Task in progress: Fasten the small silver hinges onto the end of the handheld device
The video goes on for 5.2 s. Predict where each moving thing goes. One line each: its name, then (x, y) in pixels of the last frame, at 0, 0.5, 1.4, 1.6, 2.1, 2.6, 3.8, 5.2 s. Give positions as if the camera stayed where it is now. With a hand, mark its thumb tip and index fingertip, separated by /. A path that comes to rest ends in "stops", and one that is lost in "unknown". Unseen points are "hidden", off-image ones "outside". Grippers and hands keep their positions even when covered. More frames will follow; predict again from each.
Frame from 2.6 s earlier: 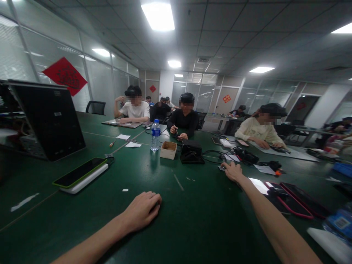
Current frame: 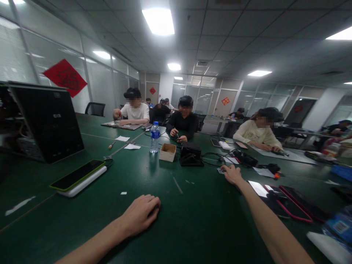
right hand: (226, 172)/(222, 169) (226, 172)/(222, 168) (226, 172)/(221, 168) (226, 172)/(222, 168) (223, 171)/(230, 167) (224, 170)/(230, 168) (225, 170)/(234, 170) (225, 174)/(233, 173)

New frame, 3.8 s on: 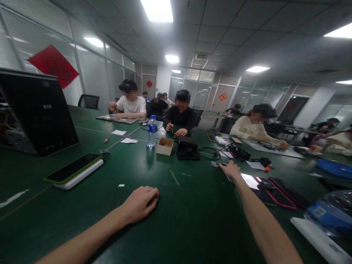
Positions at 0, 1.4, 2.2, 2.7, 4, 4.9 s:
right hand: (220, 164)/(229, 163) (220, 167)/(227, 166) (219, 169)/(223, 171) (219, 169)/(222, 171) (228, 166)/(226, 169) (231, 174)/(232, 169)

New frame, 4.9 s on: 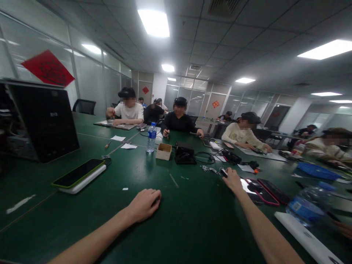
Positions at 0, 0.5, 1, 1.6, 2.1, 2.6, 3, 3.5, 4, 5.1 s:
white handheld device with black face: (226, 175) (226, 176) (230, 176) (210, 201) (180, 216) stops
bunch of small silver hinges: (209, 169) (209, 169) (209, 169) (209, 169) (209, 169) (209, 169) (206, 167) (199, 179) (200, 188) (200, 188)
left hand: (159, 201)/(159, 202) (159, 201)/(159, 201) (159, 201)/(159, 201) (160, 202)/(160, 200) (171, 198)/(171, 199) stops
right hand: (225, 176)/(226, 172) (226, 177)/(227, 172) (228, 176)/(230, 172) (207, 197)/(208, 192) (185, 192)/(189, 192) (214, 165)/(222, 168) (203, 165)/(205, 163) (196, 178)/(195, 173) (208, 173)/(213, 169) (224, 175)/(230, 169)

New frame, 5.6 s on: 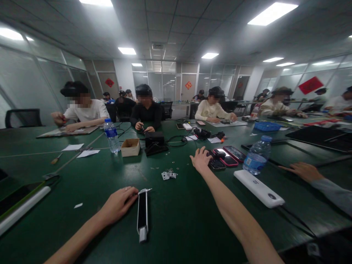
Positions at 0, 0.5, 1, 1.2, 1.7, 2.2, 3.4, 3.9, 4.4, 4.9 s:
right hand: (191, 154)/(198, 148) (191, 155)/(200, 149) (191, 155)/(193, 148) (188, 156)/(186, 154) (174, 163)/(173, 164) (177, 167)/(177, 168) (151, 189)/(148, 191) (148, 192)/(146, 192) (163, 166)/(161, 165) (171, 155)/(171, 156)

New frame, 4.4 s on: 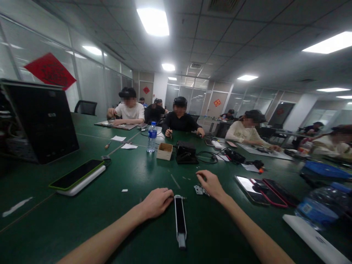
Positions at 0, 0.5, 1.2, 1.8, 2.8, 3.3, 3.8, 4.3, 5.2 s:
right hand: (198, 176)/(196, 175) (202, 168)/(201, 168) (189, 197)/(186, 198) (187, 200)/(185, 200) (212, 186)/(209, 184) (212, 187)/(209, 187) (212, 192)/(210, 192) (211, 193)/(210, 193) (190, 200)/(185, 200)

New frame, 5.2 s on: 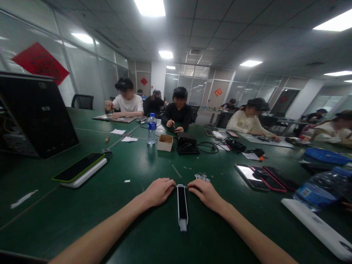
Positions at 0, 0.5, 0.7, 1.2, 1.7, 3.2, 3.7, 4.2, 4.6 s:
right hand: (190, 188)/(186, 188) (189, 188)/(187, 187) (190, 188)/(188, 187) (188, 189)/(186, 187) (187, 190)/(186, 188) (207, 172)/(207, 174) (205, 171)/(207, 173) (205, 167)/(205, 169) (193, 186)/(192, 188)

